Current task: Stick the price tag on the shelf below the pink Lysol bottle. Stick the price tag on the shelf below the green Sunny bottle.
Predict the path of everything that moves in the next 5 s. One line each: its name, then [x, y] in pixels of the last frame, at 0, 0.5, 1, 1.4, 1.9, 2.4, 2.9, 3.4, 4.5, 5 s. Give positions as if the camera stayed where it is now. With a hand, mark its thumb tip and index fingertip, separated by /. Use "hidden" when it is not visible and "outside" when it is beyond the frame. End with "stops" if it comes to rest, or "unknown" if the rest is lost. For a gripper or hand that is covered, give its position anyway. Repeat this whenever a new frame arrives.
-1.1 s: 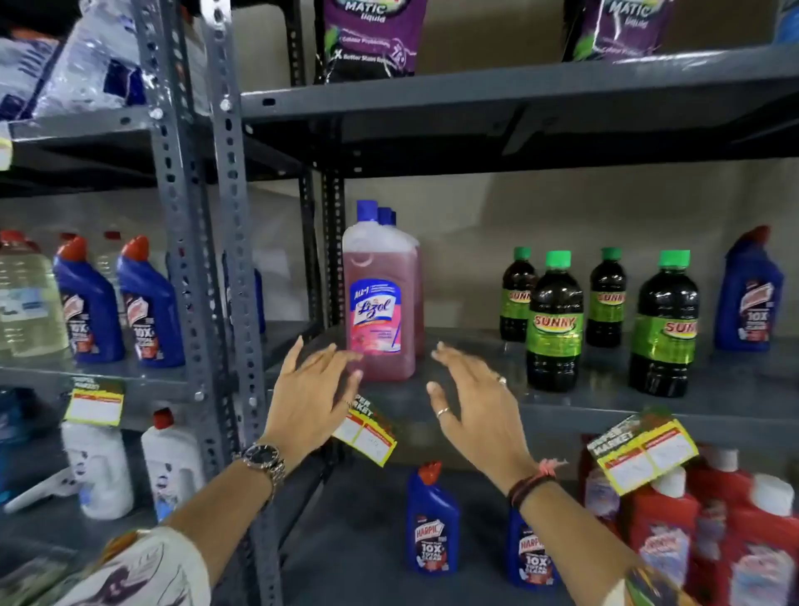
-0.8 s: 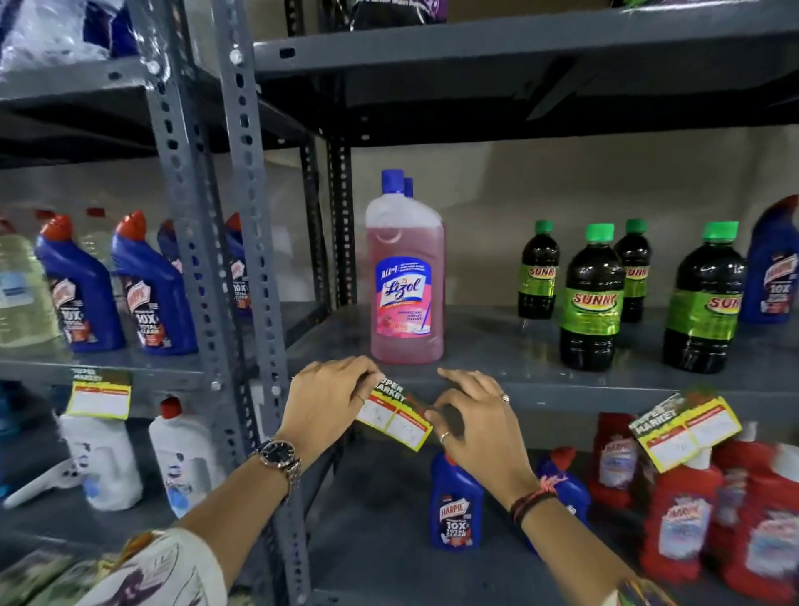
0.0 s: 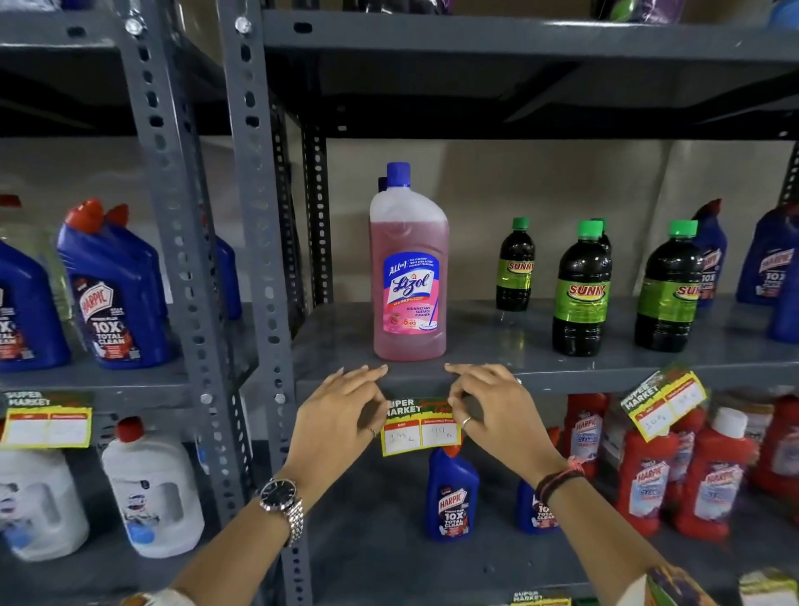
yellow supermarket price tag: [421, 426] [415, 407] [414, 406] [415, 405] [412, 406] [412, 406] [412, 406] [412, 406] [412, 406] hidden
left hand: [385, 406]/[377, 411] [382, 385]/[375, 386] [407, 386]/[380, 364] [384, 384]/[375, 365] [546, 397]/[543, 381] [626, 404]/[621, 396] [651, 385]/[637, 385] [652, 374]/[640, 376] [632, 388]/[636, 364] outside
right hand: [456, 405]/[455, 405] [452, 392]/[454, 392] [424, 383]/[449, 366] [454, 383]/[457, 368] [682, 347]/[672, 337] [691, 367]/[699, 367] [693, 373]/[702, 376] [693, 372]/[703, 376] [721, 366]/[722, 353] outside

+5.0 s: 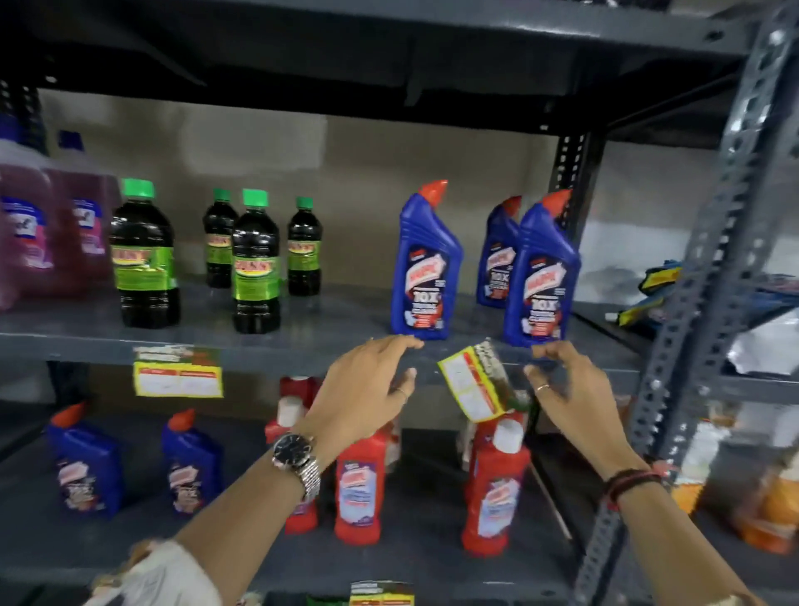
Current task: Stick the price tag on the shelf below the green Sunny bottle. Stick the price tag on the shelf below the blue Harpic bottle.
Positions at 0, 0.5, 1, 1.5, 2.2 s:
yellow supermarket price tag: [474, 380] [488, 387] [494, 414] [497, 393] [499, 393]
left hand: [413, 370]/[421, 339] [489, 348]/[480, 345] [471, 382]/[471, 383] [476, 371]/[475, 368] [485, 368]/[474, 367]
right hand: [529, 373]/[535, 358] [523, 396]/[525, 392] [525, 393]/[531, 385] [526, 374]/[536, 367] [523, 375]/[540, 362]

